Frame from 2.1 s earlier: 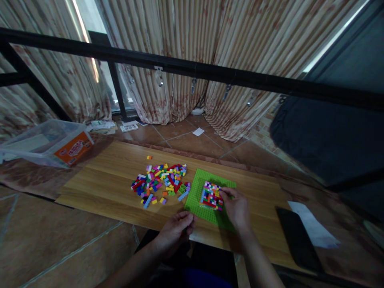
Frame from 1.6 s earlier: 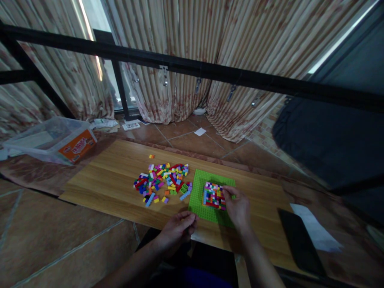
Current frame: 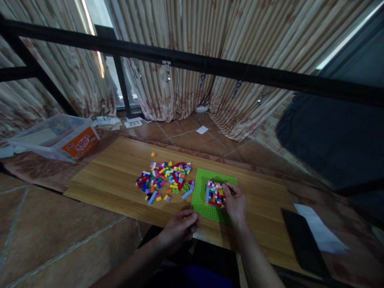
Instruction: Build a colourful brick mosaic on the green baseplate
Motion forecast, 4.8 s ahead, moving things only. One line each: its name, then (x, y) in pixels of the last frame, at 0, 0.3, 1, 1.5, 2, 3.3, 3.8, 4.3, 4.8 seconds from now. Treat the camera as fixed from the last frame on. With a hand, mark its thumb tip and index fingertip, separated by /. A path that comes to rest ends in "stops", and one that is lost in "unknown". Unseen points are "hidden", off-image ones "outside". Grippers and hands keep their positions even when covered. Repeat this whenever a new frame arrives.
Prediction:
handful of small colourful bricks: hidden hidden (189, 230) (191, 226) (191, 225) (193, 223) (191, 217) (192, 215) (191, 218)
left hand: (198, 214)/(200, 220) (198, 214)/(201, 220) (198, 214)/(200, 220) (195, 210)/(195, 225) (195, 210)/(199, 221) (196, 211)/(200, 219) (197, 204)/(201, 208) (196, 203)/(200, 209) (197, 208)/(198, 215)
right hand: (224, 186)/(223, 184) (224, 185)/(223, 184) (233, 193)/(229, 190) (198, 219)/(193, 214) (204, 217)/(201, 213) (224, 189)/(224, 186) (224, 187)/(223, 183) (226, 187)/(227, 183) (199, 214)/(194, 209)

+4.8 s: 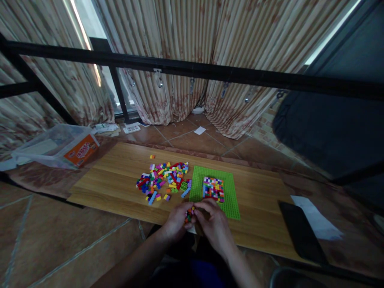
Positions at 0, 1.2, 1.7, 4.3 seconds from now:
small orange brick: (194, 208) (224, 184) hidden hidden
left hand: (195, 204)/(196, 211) (194, 201)/(200, 209) (194, 200)/(200, 209) (185, 193)/(199, 208)
right hand: (197, 210)/(193, 206) (226, 184)/(224, 185) (223, 183)/(223, 182) (217, 274)/(209, 254)

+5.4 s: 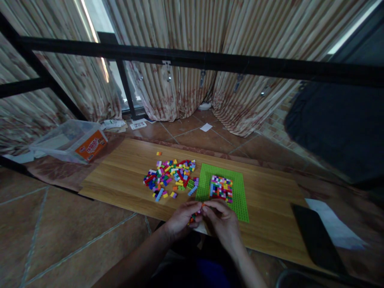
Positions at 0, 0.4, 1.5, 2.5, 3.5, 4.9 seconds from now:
left hand: (202, 204)/(203, 212) (205, 205)/(204, 213) (202, 202)/(205, 212) (202, 203)/(206, 212) (202, 203)/(206, 211) (193, 193)/(204, 209)
right hand: (205, 208)/(203, 205) (206, 210)/(201, 208) (214, 180)/(212, 179) (215, 181)/(211, 181) (215, 179)/(216, 177) (211, 201)/(207, 199)

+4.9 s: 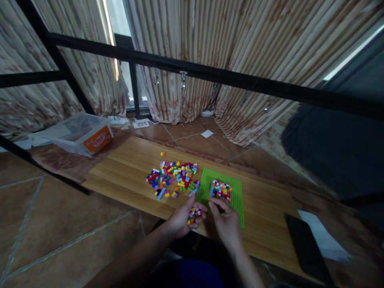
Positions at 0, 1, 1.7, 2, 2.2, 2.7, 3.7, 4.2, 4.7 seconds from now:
small yellow brick: hidden (203, 205) (208, 203) (220, 189) (217, 186) hidden hidden hidden hidden
left hand: (195, 194)/(205, 210) (202, 204)/(201, 212) (202, 203)/(204, 212) (202, 203)/(205, 212) (202, 203)/(205, 212) (202, 204)/(205, 212) (202, 203)/(205, 212) (189, 194)/(201, 198) (187, 192)/(202, 197)
right hand: (212, 203)/(208, 201) (203, 207)/(202, 207) (211, 204)/(208, 203) (223, 188)/(220, 188) (219, 186)/(217, 186) (217, 184)/(215, 183) (218, 183)/(219, 180) (210, 204)/(207, 201) (199, 215)/(194, 214)

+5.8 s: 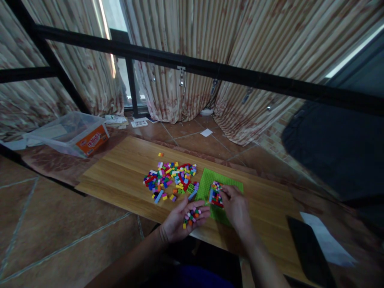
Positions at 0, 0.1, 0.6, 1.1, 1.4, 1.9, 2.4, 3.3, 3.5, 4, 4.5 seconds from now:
right hand: (222, 191)/(219, 188) (221, 190)/(218, 183) (219, 187)/(215, 179) (223, 186)/(223, 181) (218, 184)/(219, 182) (217, 184)/(216, 183) (228, 195)/(223, 190) (219, 206)/(216, 203) (226, 199)/(224, 196) (224, 188)/(219, 188) (222, 188)/(218, 192)

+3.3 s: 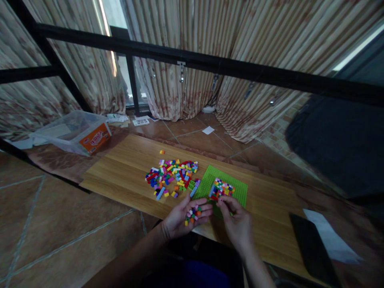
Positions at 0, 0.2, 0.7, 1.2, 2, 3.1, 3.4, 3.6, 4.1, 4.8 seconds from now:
right hand: (220, 203)/(218, 200) (227, 196)/(225, 192) (225, 185)/(221, 185) (224, 185)/(219, 189) (223, 189)/(221, 188) (224, 185)/(225, 190) (224, 184)/(223, 187) (223, 184)/(221, 187) (222, 184)/(222, 186) (223, 187)/(218, 187)

